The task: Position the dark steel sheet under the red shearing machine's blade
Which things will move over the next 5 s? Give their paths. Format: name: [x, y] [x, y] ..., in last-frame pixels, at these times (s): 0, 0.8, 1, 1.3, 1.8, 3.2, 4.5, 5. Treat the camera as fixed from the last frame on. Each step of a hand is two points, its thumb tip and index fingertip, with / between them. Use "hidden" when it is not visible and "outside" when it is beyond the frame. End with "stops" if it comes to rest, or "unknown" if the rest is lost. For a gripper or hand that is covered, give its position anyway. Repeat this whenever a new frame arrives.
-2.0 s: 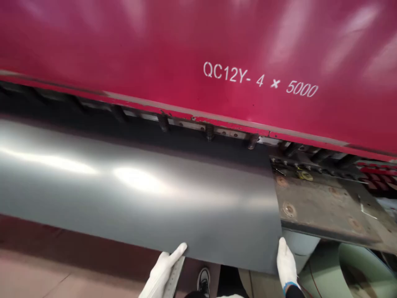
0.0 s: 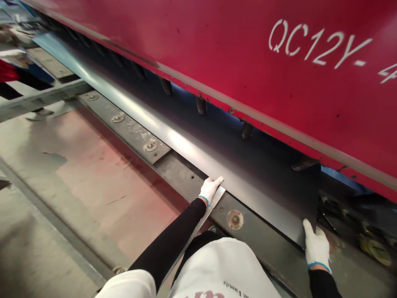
dark steel sheet: [183, 137] [184, 133] [185, 133] [191, 129] [205, 119] [234, 128] [230, 128] [234, 129]
steel ruler: [197, 228] [196, 215] [197, 218] [206, 219] [227, 217] [250, 213] [246, 216] [249, 216]
left hand: [223, 177]/[220, 178] [219, 171]/[216, 174] [220, 172]/[216, 175] [227, 173]/[222, 178] [243, 173]/[235, 180] [260, 175]/[250, 182] [257, 176]/[248, 183] [260, 176]/[251, 185]
right hand: [306, 219]/[310, 228] [297, 211]/[302, 219] [299, 213]/[303, 221] [310, 215]/[316, 223] [337, 220]/[339, 228] [356, 222]/[358, 229] unknown

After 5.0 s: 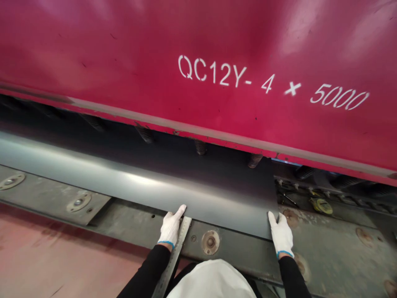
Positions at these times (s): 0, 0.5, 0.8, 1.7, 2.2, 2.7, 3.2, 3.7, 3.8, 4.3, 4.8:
dark steel sheet: [140, 170] [143, 168] [152, 167] [126, 166] [131, 159] [155, 137] [162, 137] [159, 140] [159, 139] [160, 139] [162, 135]
steel ruler: [174, 258] [178, 255] [183, 251] [170, 259] [161, 226] [176, 177] [180, 171] [177, 175] [176, 175] [178, 176] [183, 177]
left hand: [185, 205]/[178, 218] [187, 204]/[180, 217] [190, 203]/[183, 217] [176, 204]/[179, 211] [171, 187]/[168, 199] [185, 152]/[184, 159] [190, 149]/[187, 155] [187, 153]/[182, 159] [187, 153]/[182, 159] [188, 153]/[184, 159] [193, 151]/[189, 158]
right hand: [272, 212]/[279, 215] [275, 213]/[282, 213] [277, 216]/[285, 210] [260, 230]/[272, 213] [255, 190]/[257, 195] [241, 157]/[245, 162] [236, 154]/[241, 160] [234, 157]/[240, 163] [235, 157]/[240, 163] [236, 158]/[242, 164] [243, 158]/[249, 161]

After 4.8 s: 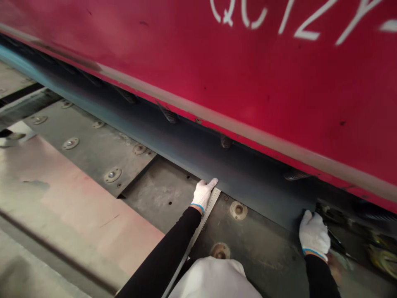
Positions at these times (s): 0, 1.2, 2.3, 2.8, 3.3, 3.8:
dark steel sheet: [171, 141] [215, 198] [228, 197] [22, 230] outside outside
steel ruler: [194, 238] outside outside outside outside outside
left hand: [217, 179]/[209, 188] [271, 252]/[252, 256] [275, 247]/[259, 254] [218, 291]/outside unknown
right hand: [309, 212]/[316, 216] outside outside outside outside outside

